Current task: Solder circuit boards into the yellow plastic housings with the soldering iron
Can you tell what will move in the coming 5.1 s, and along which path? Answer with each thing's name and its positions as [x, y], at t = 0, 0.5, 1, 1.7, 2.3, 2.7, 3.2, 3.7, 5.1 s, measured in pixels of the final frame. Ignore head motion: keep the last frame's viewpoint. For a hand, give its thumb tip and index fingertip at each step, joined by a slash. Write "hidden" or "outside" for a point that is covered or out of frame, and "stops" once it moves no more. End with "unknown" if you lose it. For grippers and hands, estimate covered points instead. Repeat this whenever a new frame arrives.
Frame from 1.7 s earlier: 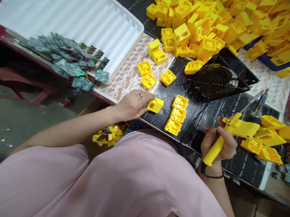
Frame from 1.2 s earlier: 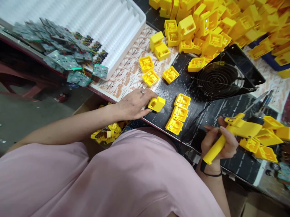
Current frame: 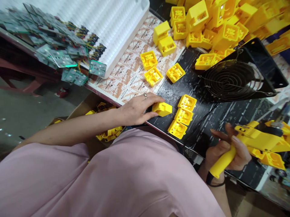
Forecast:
yellow soldering iron: [251, 138] [281, 153] [289, 156] [277, 152] [271, 149] [269, 146] [268, 146] [266, 145] [264, 142]
yellow plastic housing: [162, 109] [239, 134] [248, 133] stops
yellow plastic housing: [175, 73] [179, 76] [170, 89] [164, 96] [155, 110] [165, 120] stops
yellow plastic housing: [154, 77] [154, 77] [154, 77] [154, 77] [154, 77] [160, 82] [159, 90] [169, 102] [167, 102]
left hand: [157, 111]/[165, 102] [182, 89]/[193, 65] [174, 71]/[182, 97] [165, 92]/[169, 94] [156, 121]/[160, 103] [172, 91]/[168, 72] [160, 78]/[171, 89] [173, 106]/[173, 88] [171, 57]/[177, 29]
right hand: [218, 141]/[235, 141] [227, 137]/[246, 144] [240, 140]/[264, 146] [235, 138]/[257, 142] [230, 136]/[252, 141] [228, 135]/[248, 138] [228, 135]/[246, 138] [228, 136]/[240, 137] [223, 135]/[233, 138]

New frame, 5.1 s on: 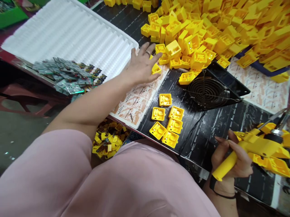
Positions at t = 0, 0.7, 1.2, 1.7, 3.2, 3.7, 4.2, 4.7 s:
yellow soldering iron: [253, 145] [249, 145] [247, 146] [247, 146] [247, 143] stops
yellow plastic housing: [156, 69] [153, 94] [151, 96] [151, 96] [153, 96] [144, 97] [142, 103] [145, 113]
yellow plastic housing: [151, 58] [148, 82] [136, 93] [134, 96] [146, 124] stops
left hand: [159, 77]/[160, 58] [155, 100]/[149, 88] [134, 89]/[143, 86] [133, 92]/[143, 87] [148, 101]/[154, 91] [142, 93]/[144, 90] [142, 100]/[145, 93] [168, 94]/[169, 92]
right hand: [217, 141]/[224, 143] [218, 141]/[229, 141] [218, 141]/[232, 143] [218, 140]/[231, 142] [217, 140]/[222, 141] stops

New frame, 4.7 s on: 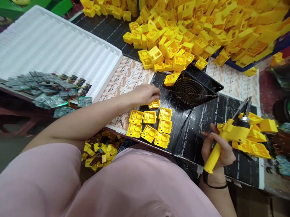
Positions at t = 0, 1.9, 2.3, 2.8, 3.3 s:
yellow soldering iron: [229, 134] [229, 134] [229, 135] [230, 134] [177, 126]
yellow plastic housing: [171, 80] [140, 96] [141, 99] [144, 104] [147, 103]
left hand: [156, 97]/[157, 94] [138, 98]/[140, 89] [140, 99]/[142, 90] [146, 111]/[141, 99] [157, 128]/[158, 99]
right hand: [205, 133]/[209, 134] [203, 134]/[209, 136] [203, 135]/[209, 136] [202, 137]/[209, 138] [156, 147]/[164, 134]

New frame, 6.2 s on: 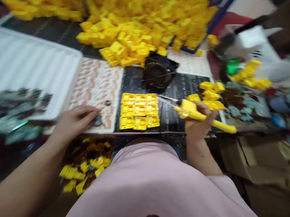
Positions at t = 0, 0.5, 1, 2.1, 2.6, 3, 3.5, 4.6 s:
yellow soldering iron: [193, 112] [201, 115] [210, 119] [161, 135] [167, 133] [159, 137] hidden [163, 132]
small wired circuit board: [96, 120] [104, 121] [111, 122] hidden hidden hidden hidden hidden

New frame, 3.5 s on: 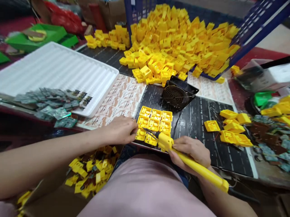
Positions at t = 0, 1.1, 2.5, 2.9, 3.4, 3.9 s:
yellow soldering iron: hidden [172, 154] [178, 143] [179, 133] [165, 123] [166, 119]
left hand: [132, 133]/[132, 136] [133, 129]/[134, 130] [138, 130]/[137, 132] [78, 95]/[69, 95] unknown

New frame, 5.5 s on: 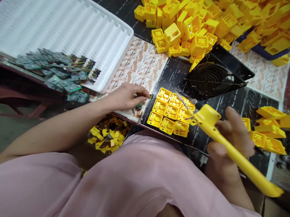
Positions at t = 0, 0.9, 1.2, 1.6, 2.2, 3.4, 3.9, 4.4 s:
yellow soldering iron: hidden [203, 135] [199, 136] [196, 134] [191, 131] [193, 134] [199, 130] [202, 128]
left hand: [144, 98]/[147, 99] [150, 104]/[150, 105] [151, 105]/[149, 107] [151, 103]/[151, 105] [153, 101]/[152, 102] [153, 101]/[152, 102] [154, 101]/[152, 102] [150, 98]/[150, 99]

